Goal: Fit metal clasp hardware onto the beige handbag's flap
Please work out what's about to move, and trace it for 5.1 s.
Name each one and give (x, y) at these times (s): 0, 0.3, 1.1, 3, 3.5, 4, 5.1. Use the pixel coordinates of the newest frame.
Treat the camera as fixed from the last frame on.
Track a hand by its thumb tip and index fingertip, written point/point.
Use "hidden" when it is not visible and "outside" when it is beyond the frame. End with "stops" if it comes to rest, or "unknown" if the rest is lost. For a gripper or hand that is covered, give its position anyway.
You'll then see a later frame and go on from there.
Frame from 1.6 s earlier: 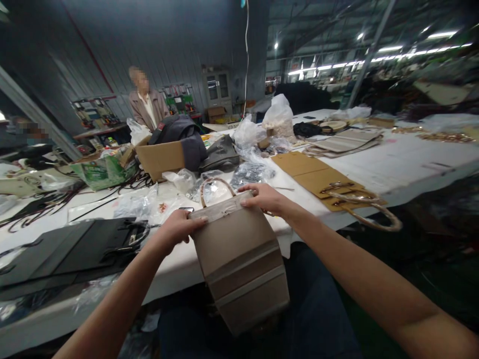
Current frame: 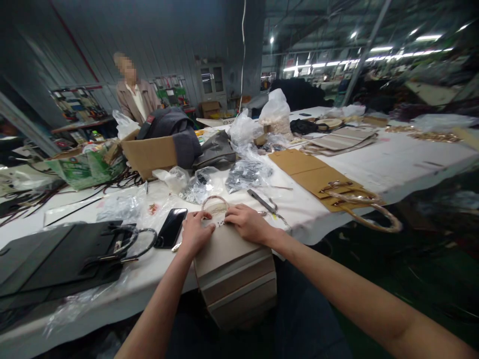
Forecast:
beige handbag: (234, 264) (232, 257) (232, 259) (232, 254) (233, 252) (232, 257) (232, 258)
small silver clasp plate: hidden hidden hidden hidden (211, 180) (220, 220) (219, 223)
right hand: (235, 221)/(223, 221) (235, 221)/(223, 225) (231, 221)/(224, 224) (209, 188)/(207, 186) (213, 180)/(210, 178) (222, 217)/(216, 217) (224, 219)/(218, 221)

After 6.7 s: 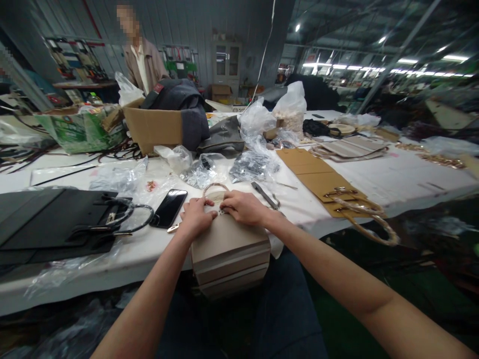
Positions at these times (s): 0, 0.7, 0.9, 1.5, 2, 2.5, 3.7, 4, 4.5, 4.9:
small silver clasp plate: (222, 210) (222, 211) (224, 199) (221, 209) (220, 213) (219, 212) (224, 216) stops
dark flat metal tool: (265, 195) (265, 195) (265, 195) (265, 195) (265, 195) (265, 195) (273, 177) (234, 195) (224, 199) (226, 196)
right hand: (225, 209)/(221, 211) (226, 205)/(223, 210) (228, 201)/(220, 199) (226, 208)/(219, 209) (224, 210)/(219, 211) (231, 211)/(221, 216) (260, 162)/(261, 158) (224, 170)/(233, 190) (215, 175)/(227, 194) (213, 175)/(225, 193)

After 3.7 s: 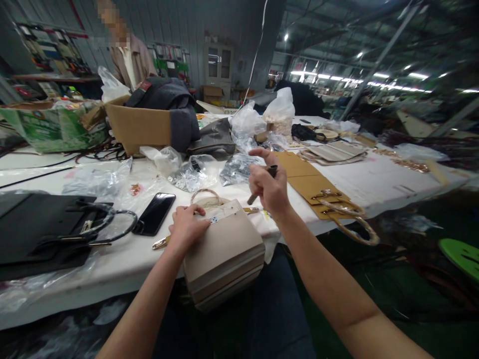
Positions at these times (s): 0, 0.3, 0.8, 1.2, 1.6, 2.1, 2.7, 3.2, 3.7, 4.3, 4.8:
beige handbag: (223, 251) (221, 258) (220, 257) (221, 257) (221, 256) (220, 255) (220, 257) (222, 261) (220, 246) (219, 231) (219, 232)
dark flat metal tool: (263, 183) (225, 201) (218, 205) (218, 203) (219, 203) (218, 203) (221, 204) stops
right hand: (250, 168)/(251, 163) (213, 175)/(223, 195) (204, 180)/(217, 200) (201, 180)/(215, 198) (204, 180)/(217, 200) (202, 181)/(215, 201) (204, 183)/(217, 202) (207, 182)/(219, 201) (201, 180)/(207, 201) (211, 181)/(209, 198) (209, 183)/(213, 201)

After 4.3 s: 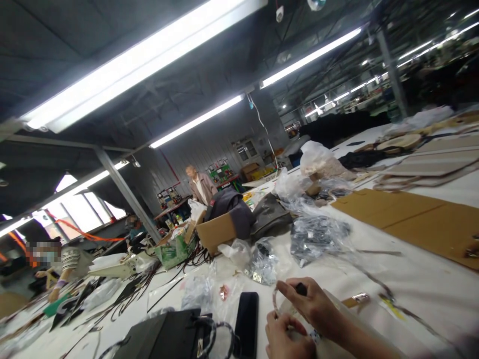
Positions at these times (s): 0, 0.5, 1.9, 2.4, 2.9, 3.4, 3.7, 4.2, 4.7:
beige handbag: (329, 349) (331, 353) outside outside outside outside stops
right hand: (281, 284)/(290, 298) (281, 287)/(295, 303) (278, 287)/(294, 309) (278, 289)/(290, 308) (278, 289)/(296, 309) (278, 288)/(301, 313) stops

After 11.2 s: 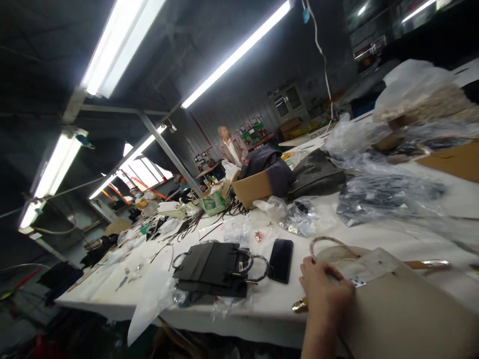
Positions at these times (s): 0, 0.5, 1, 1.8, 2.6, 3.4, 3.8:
beige handbag: (404, 314) (402, 320) (399, 326) (403, 345) (370, 303) (380, 305) (382, 307)
dark flat metal tool: hidden hidden (430, 285) (419, 283) (411, 264) stops

